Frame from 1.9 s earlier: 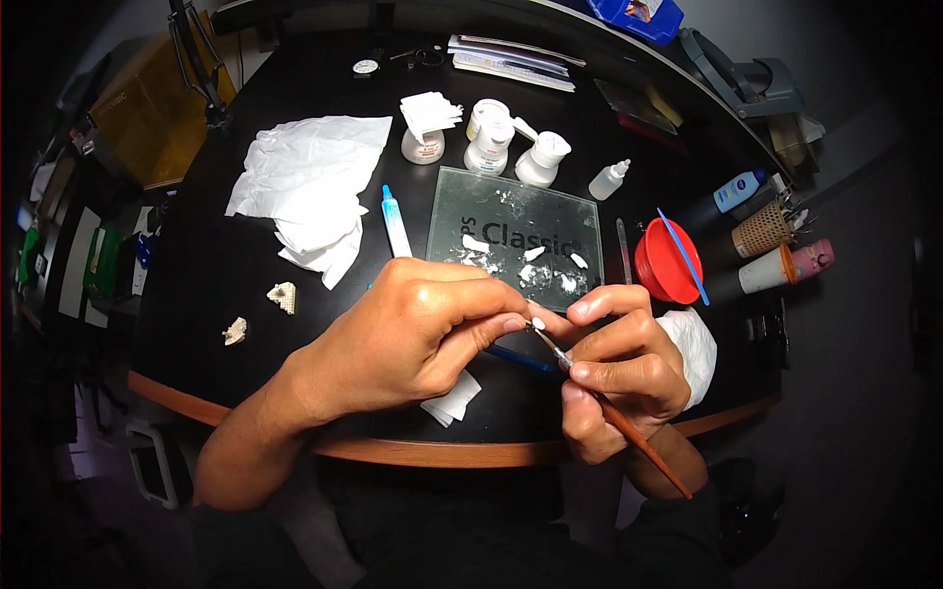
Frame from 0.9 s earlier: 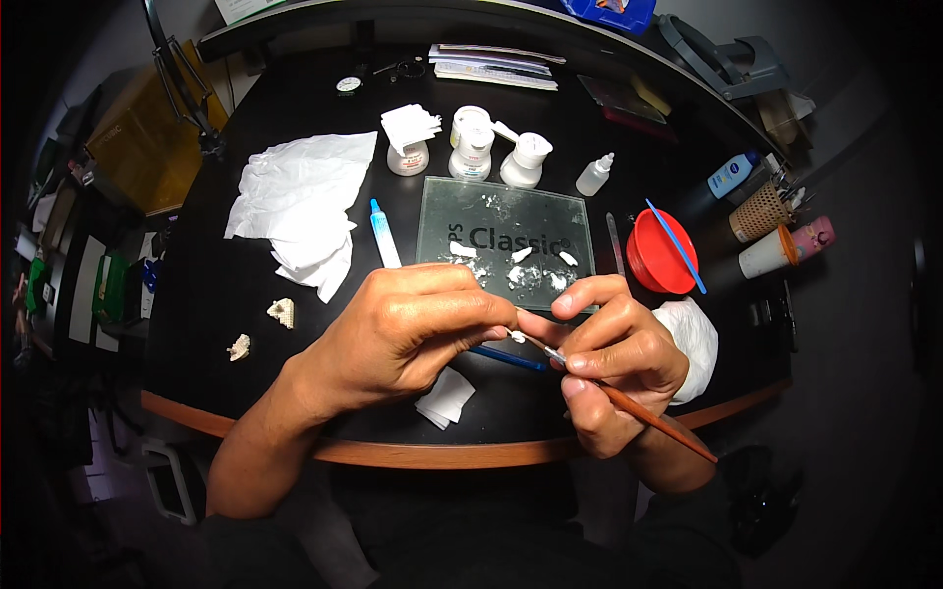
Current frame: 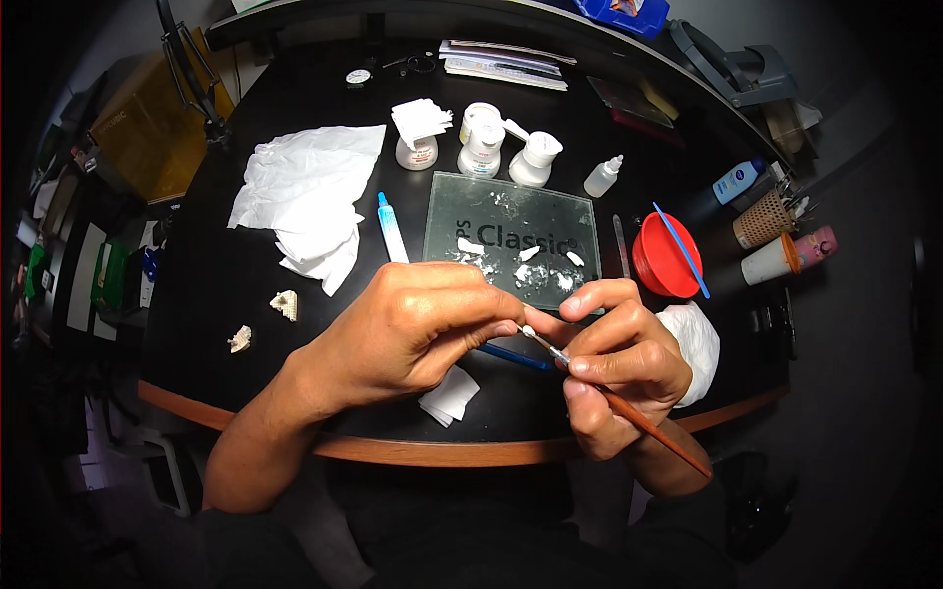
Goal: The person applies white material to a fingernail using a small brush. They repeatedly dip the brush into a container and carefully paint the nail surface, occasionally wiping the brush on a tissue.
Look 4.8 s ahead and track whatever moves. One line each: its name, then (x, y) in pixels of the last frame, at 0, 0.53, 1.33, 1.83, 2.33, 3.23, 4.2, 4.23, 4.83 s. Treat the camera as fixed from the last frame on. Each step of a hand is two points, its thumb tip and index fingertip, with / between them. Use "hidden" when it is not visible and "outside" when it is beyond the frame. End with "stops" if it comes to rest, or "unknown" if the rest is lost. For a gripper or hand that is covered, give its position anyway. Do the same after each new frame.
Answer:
small brush with orange-brown handle: (622, 406) (635, 401) (634, 403) (633, 403) (634, 403) (627, 372) (537, 416) (534, 421) (616, 354)
small white tooth-like piece on a pin: (528, 330) (528, 349) (526, 348) (525, 349) (526, 347) (521, 331) (440, 192) (442, 197) (479, 278)
small folded white tissue: (449, 395) (449, 395) (449, 395) (449, 395) (449, 395) (449, 395) (445, 393) (444, 394) (526, 284)
left hand: (504, 330)/(518, 317) (505, 344)/(513, 330) (510, 348)/(524, 326) (506, 347)/(518, 328) (502, 344)/(511, 329) (503, 342)/(502, 358) (417, 206)/(420, 221) (418, 209)/(419, 221) (455, 283)/(453, 284)

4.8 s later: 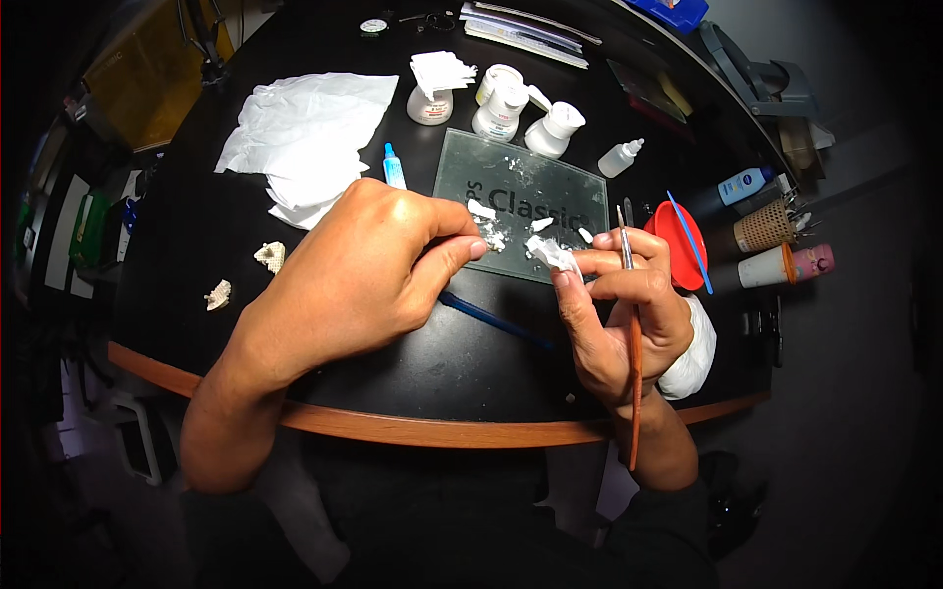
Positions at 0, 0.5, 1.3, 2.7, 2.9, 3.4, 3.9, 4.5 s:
small brush with orange-brown handle: (634, 339) (629, 335) (615, 348) (632, 373) (750, 305) (740, 289) (748, 380) (648, 313)
small white tooth-like piece on a pin: (495, 243) (515, 272) (515, 270) (504, 235) (493, 232) (496, 235) (506, 240) (523, 237)
small folded white tissue: (551, 253) (534, 259) (522, 268) (453, 368) stops
left hand: (470, 245)/(465, 246) (486, 277)/(479, 274) (484, 275)/(477, 276) (479, 230)/(483, 230) (474, 232)/(475, 231) (476, 230)/(475, 231) (494, 235)/(497, 239) (507, 240)/(526, 232)
right hand: (556, 273)/(583, 290) (548, 280)/(580, 292) (534, 296)/(563, 305) (596, 314)/(581, 277) (730, 250)/(727, 244) (713, 279)/(710, 270) (738, 351)/(730, 349) (599, 279)/(603, 254)

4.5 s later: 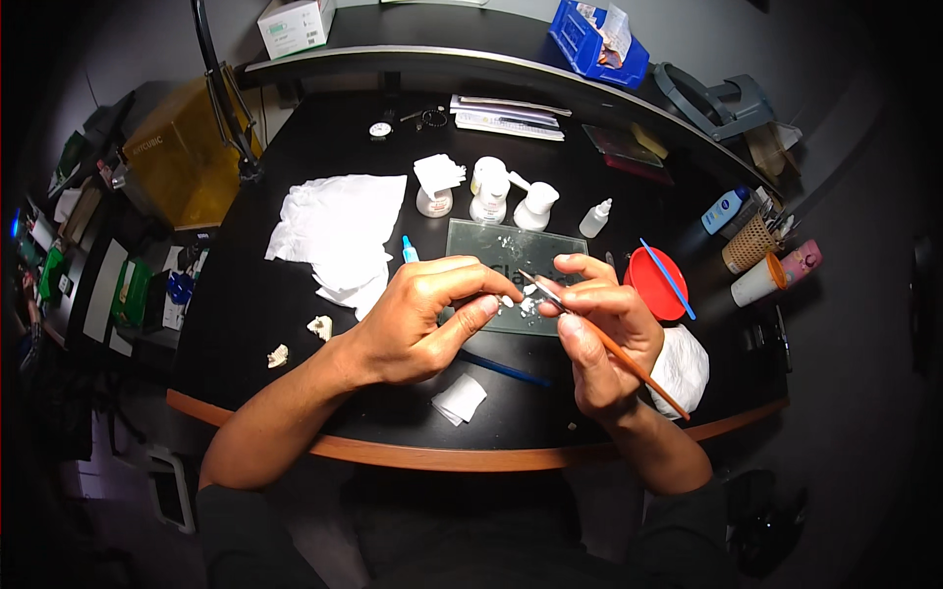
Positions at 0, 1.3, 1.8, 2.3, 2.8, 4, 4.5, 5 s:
small brush with orange-brown handle: (606, 342) (611, 384) (611, 390) (598, 414) (615, 383) (614, 388) stops
small white tooth-like piece on a pin: (507, 300) (528, 335) (525, 347) (525, 324) (528, 345) (528, 342) stops
left hand: (495, 304)/(510, 297) (507, 337)/(526, 324) (507, 344)/(522, 336) (505, 326)/(522, 317) (507, 345)/(522, 336) stops
right hand: (564, 323)/(563, 303) (572, 362)/(579, 350) (565, 370)/(572, 363) (551, 391)/(551, 387) (564, 365)/(580, 357) (563, 365)/(573, 360) stops

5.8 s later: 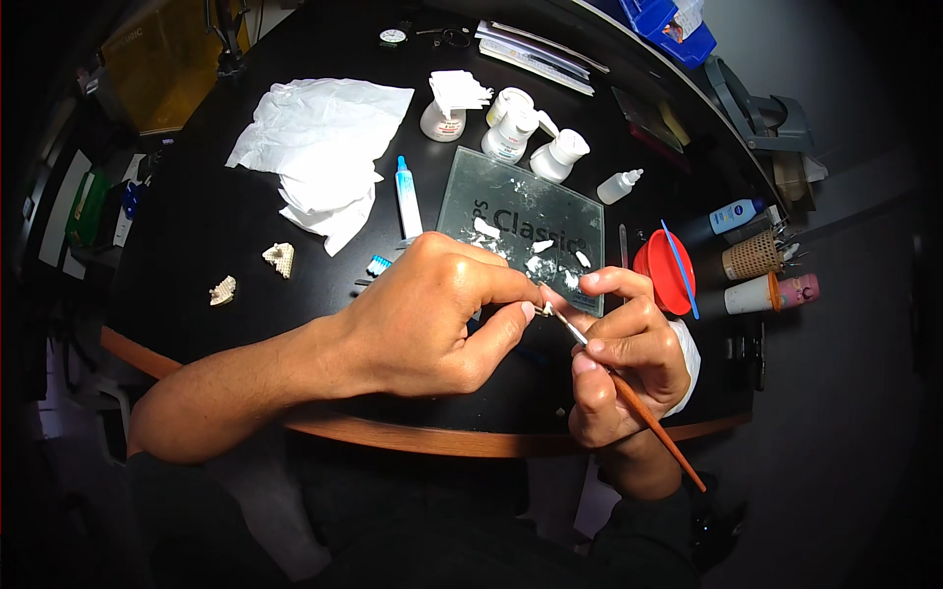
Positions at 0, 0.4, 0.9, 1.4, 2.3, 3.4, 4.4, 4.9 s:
small brush with orange-brown handle: (629, 396) (629, 403) (610, 416) (614, 406) (615, 407) (637, 389) (646, 392) (646, 392)
left hand: (516, 315)/(534, 303) (515, 313)/(537, 302) (526, 304)/(548, 294) (532, 307)/(552, 293) (534, 311)/(551, 296) (525, 313)/(540, 303) (534, 319)/(555, 311) (534, 322)/(554, 314)
right hand: (579, 351)/(589, 345) (580, 354)/(591, 349) (565, 360)/(580, 363) (567, 349)/(582, 354) (571, 347)/(584, 351) (587, 347)/(599, 343) (597, 356)/(610, 353) (596, 355)/(608, 355)

